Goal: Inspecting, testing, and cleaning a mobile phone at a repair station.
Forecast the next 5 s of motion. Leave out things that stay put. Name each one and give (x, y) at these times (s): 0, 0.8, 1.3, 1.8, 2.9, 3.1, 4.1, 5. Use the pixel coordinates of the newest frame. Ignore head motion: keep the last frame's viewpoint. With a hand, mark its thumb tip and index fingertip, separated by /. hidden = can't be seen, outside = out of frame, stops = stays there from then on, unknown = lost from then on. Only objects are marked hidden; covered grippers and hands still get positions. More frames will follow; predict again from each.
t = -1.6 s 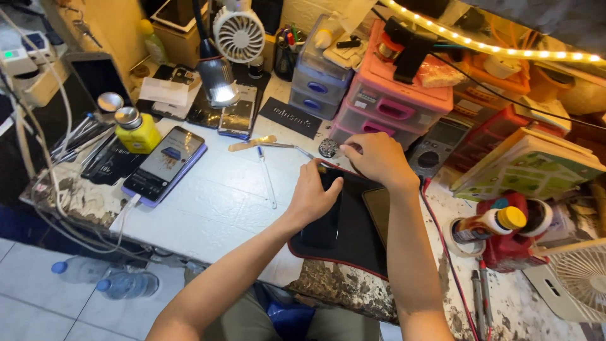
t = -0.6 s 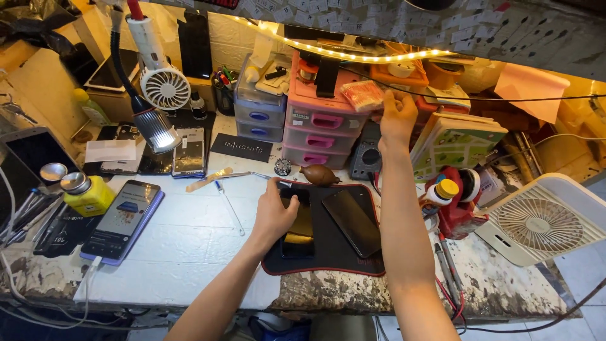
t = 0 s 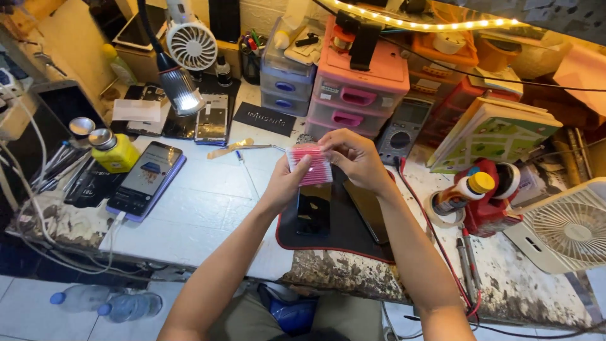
pack of pink cotton swabs: (311, 164) (304, 159) (300, 159) (300, 159) (300, 157) (298, 156) (298, 161) (300, 162)
left hand: (308, 156)/(314, 144) (305, 150)/(312, 144) (292, 144)/(307, 145) (300, 149)/(308, 147) (297, 148)/(306, 147) (296, 147)/(306, 146) (288, 145)/(293, 142) (299, 150)/(297, 148)

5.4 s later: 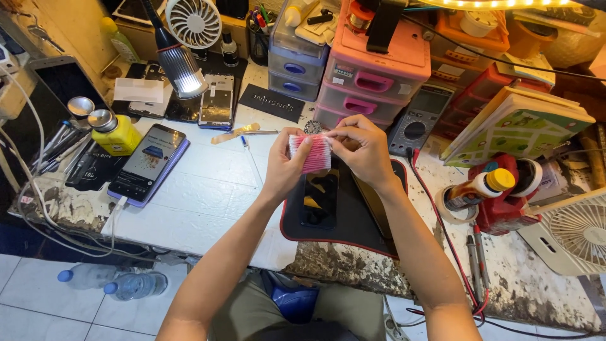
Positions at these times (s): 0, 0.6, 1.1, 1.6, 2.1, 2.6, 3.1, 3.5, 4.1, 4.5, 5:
black smartphone with blue and red lock screen: (320, 194) (320, 194) (320, 194) (320, 194) (320, 194) (320, 194) (320, 194) (320, 195) (315, 164) (321, 167) (324, 168)
pack of pink cotton swabs: (311, 152) (316, 149) (313, 144) (315, 141) (391, 98) (401, 46) stops
single pink cotton swab: hidden (387, 129) (348, 130) (329, 139) (312, 146) (308, 146) (326, 152) (307, 146) (265, 118) (294, 143) (297, 144)
left hand: (312, 140)/(310, 137) (308, 140)/(309, 131) (308, 142)/(298, 124) (318, 147)/(309, 129) (308, 142)/(300, 121) (306, 144)/(304, 136) (332, 164)/(332, 160) (304, 141)/(303, 140) (266, 118)/(274, 114) (303, 142)/(309, 137) (306, 144)/(314, 142)
right hand: (331, 139)/(328, 132) (398, 105)/(395, 99) (336, 133)/(337, 119) (326, 137)/(323, 130) (402, 84)/(407, 90) (437, 41)/(427, 64) (332, 151)/(333, 117) (311, 166)/(332, 138) (303, 181)/(329, 126) (304, 176)/(339, 138) (305, 177)/(342, 142)

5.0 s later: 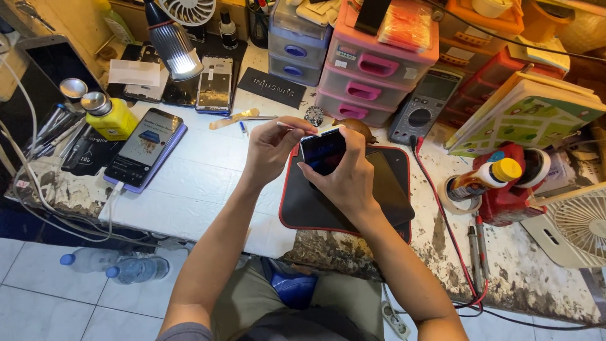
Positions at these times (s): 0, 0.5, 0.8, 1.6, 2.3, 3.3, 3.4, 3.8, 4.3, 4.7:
single pink cotton swab: (294, 129) (306, 126) (309, 126) (315, 120) (317, 117) (307, 107) (302, 104) stops
left hand: (304, 129)/(312, 127) (317, 126)/(319, 126) (320, 129)/(319, 127) (324, 127)/(317, 129) (323, 126)/(313, 77) (322, 116)/(318, 109) (319, 112)/(313, 109) (313, 111)/(311, 111) (310, 112)/(312, 107) (309, 113)/(312, 106)
right hand: (303, 164)/(341, 128) (304, 165)/(342, 132) (304, 163)/(342, 130) (303, 163)/(341, 131) (304, 164)/(340, 133) (305, 159)/(337, 120) (304, 158)/(334, 117) stops

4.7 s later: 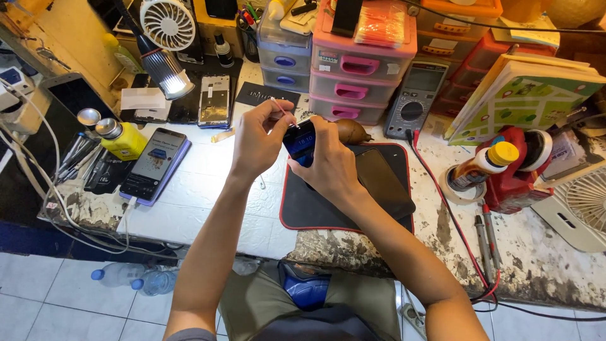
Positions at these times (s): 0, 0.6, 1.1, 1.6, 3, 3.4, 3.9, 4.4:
black smartphone with blue and red lock screen: (301, 146) (301, 145) (302, 145) (301, 145) (300, 158) stops
single pink cotton swab: (283, 111) (283, 109) (280, 111) (275, 121) (270, 118) (266, 117) stops
left hand: (291, 116)/(293, 109) (295, 115)/(293, 112) (293, 114)/(291, 110) (284, 118)/(281, 119) (278, 120)/(283, 120) stops
right hand: (291, 161)/(313, 117) (293, 162)/(314, 116) (294, 161)/(315, 115) (294, 159)/(315, 115) (305, 114)/(300, 118) stops

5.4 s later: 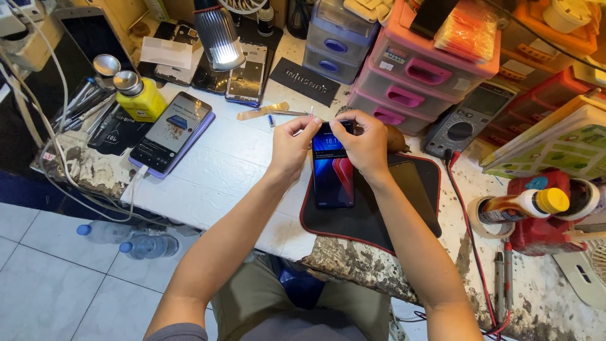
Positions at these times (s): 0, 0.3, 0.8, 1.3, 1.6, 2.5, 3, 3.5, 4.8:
black smartphone with blue and red lock screen: (333, 165) (335, 163) (334, 161) (327, 135) (332, 137) (331, 143) stops
single pink cotton swab: (311, 113) (311, 112) (309, 111) (298, 107) (302, 116) (321, 123) (329, 116) (318, 105) (333, 101)
left hand: (327, 118)/(328, 121) (327, 119)/(327, 121) (320, 117)/(322, 119) (308, 112)/(311, 109) (311, 118)/(318, 112) (334, 120)/(340, 117) (339, 117)/(344, 118) (328, 108)/(336, 113) (343, 108)/(339, 116)
right hand: (335, 123)/(336, 116) (350, 109)/(337, 116) (349, 112)/(334, 114) (310, 152)/(349, 103) (307, 151)/(354, 103) (311, 155)/(352, 116) (308, 157)/(351, 116) stops

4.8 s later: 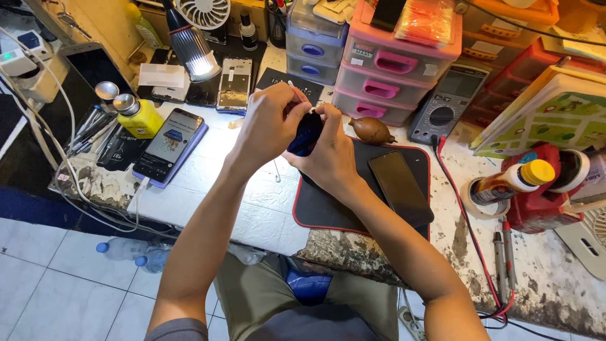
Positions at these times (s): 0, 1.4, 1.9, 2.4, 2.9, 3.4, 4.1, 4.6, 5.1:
black smartphone with blue and red lock screen: (306, 136) (304, 136) (304, 135) (304, 137) (303, 136) (301, 134) (316, 143) (314, 145) (312, 141)
single pink cotton swab: (299, 96) (291, 92) (289, 92) (296, 90) (286, 92) (274, 105) hidden hidden hidden
left hand: (309, 101)/(307, 109) (305, 100)/(302, 112) (303, 102)/(300, 113) (310, 99)/(306, 112) (299, 105)/(297, 117) (285, 96)/(287, 107) (290, 112)/(308, 125) (292, 115)/(304, 105) (288, 115)/(303, 102)
right hand: (287, 154)/(318, 108) (289, 154)/(317, 109) (291, 154)/(318, 108) (290, 154)/(319, 108) (290, 155)/(318, 108) (288, 154)/(318, 106) (314, 123)/(332, 98) (325, 113)/(321, 105) (323, 114)/(319, 111)

